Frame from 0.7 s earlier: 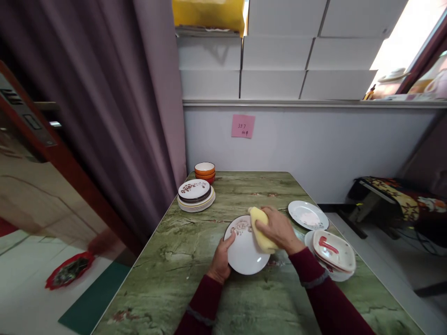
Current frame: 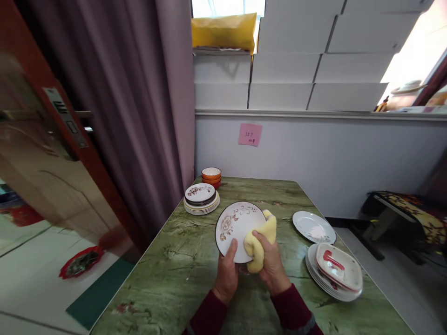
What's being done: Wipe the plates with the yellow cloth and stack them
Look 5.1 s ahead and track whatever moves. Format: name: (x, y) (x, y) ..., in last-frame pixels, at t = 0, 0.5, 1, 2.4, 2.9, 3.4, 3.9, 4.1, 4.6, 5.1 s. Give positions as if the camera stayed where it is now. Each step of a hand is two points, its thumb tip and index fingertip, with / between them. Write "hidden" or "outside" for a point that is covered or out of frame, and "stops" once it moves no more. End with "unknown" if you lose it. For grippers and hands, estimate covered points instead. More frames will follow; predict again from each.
yellow cloth: (261, 239) (269, 231) (265, 239) (265, 241) (282, 227) (242, 245) (238, 265) (252, 230) (259, 239) (259, 234)
white plate with brown flowers: (240, 232) (250, 251) (241, 231) (241, 233) (230, 232) (248, 247) (243, 231) (241, 242) (244, 264) (241, 259)
left hand: (232, 238)/(232, 227) (243, 234)/(245, 240) (224, 223)/(230, 219) (226, 238)/(229, 227) (211, 230)/(220, 220) (228, 229)/(242, 227) (220, 226)/(241, 223) (220, 228)/(235, 221) (242, 246)/(246, 244) (233, 238)/(235, 239)
right hand: (255, 230)/(256, 225) (261, 241)/(256, 220) (258, 230)/(260, 225) (260, 232)/(262, 227) (282, 223)/(281, 219) (247, 245)/(238, 232) (240, 257)/(232, 243) (258, 226)/(254, 212) (255, 257)/(251, 217) (253, 256)/(246, 214)

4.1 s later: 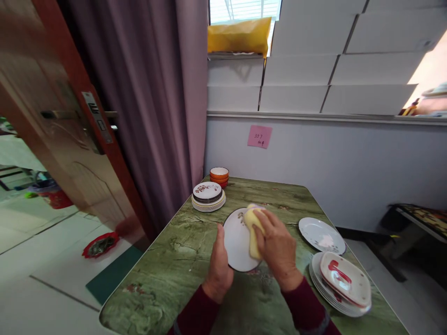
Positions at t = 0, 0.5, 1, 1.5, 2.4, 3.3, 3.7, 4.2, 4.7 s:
yellow cloth: (254, 230) (259, 238) (258, 233) (258, 240) (274, 234) (268, 235) (275, 249) (254, 245) (283, 222)
white plate with brown flowers: (242, 240) (243, 261) (239, 256) (236, 231) (256, 258) (243, 228) (240, 238) (239, 240) (243, 246)
left hand: (222, 224)/(238, 220) (242, 243)/(247, 242) (234, 234)/(236, 236) (222, 222)/(226, 218) (246, 239)/(253, 236) (225, 223)/(233, 213) (221, 227)/(234, 221) (220, 227)/(236, 222) (233, 231)/(241, 228)
right hand: (260, 226)/(257, 212) (253, 255)/(252, 217) (250, 253)/(248, 213) (252, 232)/(260, 221) (266, 241)/(267, 219) (260, 228)/(269, 222) (267, 263)/(279, 241) (260, 265)/(249, 243) (281, 222)/(284, 208)

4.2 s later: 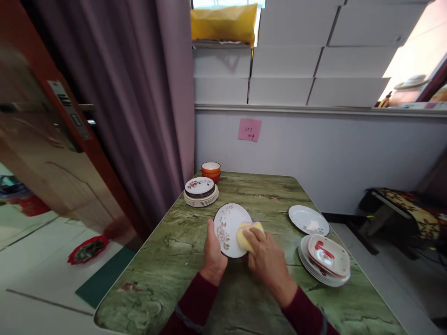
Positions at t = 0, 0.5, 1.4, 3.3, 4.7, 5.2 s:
yellow cloth: (247, 234) (274, 210) (261, 235) (229, 252) hidden hidden
white plate with brown flowers: (233, 230) (237, 235) (245, 219) (197, 183) stops
left hand: (214, 219)/(229, 213) (227, 222)/(234, 219) (228, 219)/(239, 211) (193, 184)/(191, 187) (289, 201)/(285, 207) (300, 205)/(298, 208)
right hand: (254, 251)/(242, 232) (271, 210)/(274, 197) (258, 224)/(261, 220) (226, 264)/(230, 242) unknown

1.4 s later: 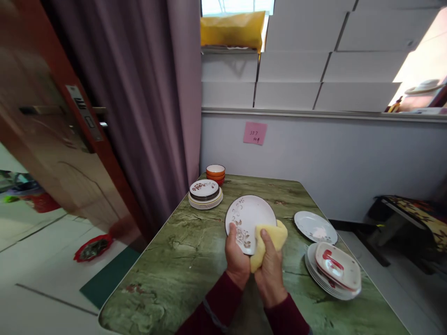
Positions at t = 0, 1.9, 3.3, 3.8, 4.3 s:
yellow cloth: (267, 242) (234, 258) hidden hidden (230, 261)
white plate with brown flowers: (250, 224) (202, 186) stops
white plate with grey flowers: (316, 228) (316, 228) (316, 228) (315, 221) (274, 200)
left hand: (234, 224)/(244, 216) (198, 187)/(196, 190) (295, 207)/(291, 213) (306, 212)/(304, 215) (261, 198)/(263, 196)
right hand: (264, 230)/(267, 226) (231, 270)/(235, 248) unknown

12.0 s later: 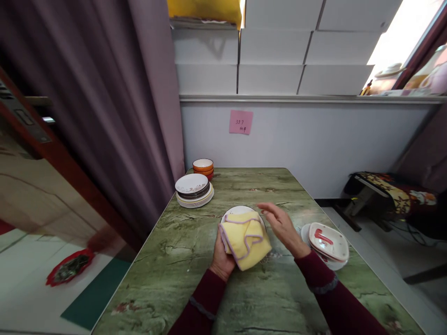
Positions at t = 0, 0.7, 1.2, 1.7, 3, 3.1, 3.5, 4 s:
yellow cloth: (246, 238) (247, 234) (252, 233) (260, 233) (273, 246) (277, 252) (273, 241) (254, 237)
white plate with grey flowers: (242, 229) (240, 228) (237, 230) (244, 239) (250, 235) (251, 248) (248, 231) (248, 209)
left hand: (225, 225)/(241, 218) (227, 224)/(240, 219) (233, 228)/(241, 221) (239, 234)/(242, 223) (234, 217)/(236, 211) (245, 221)/(246, 223) (242, 209)/(243, 211) (229, 212)/(232, 209)
right hand: (260, 213)/(256, 212) (257, 217)/(259, 217) (255, 221)/(254, 219) (257, 232)/(252, 213) (264, 223)/(260, 216) (264, 232)/(256, 222) (266, 215)/(260, 207) (261, 214)/(256, 214)

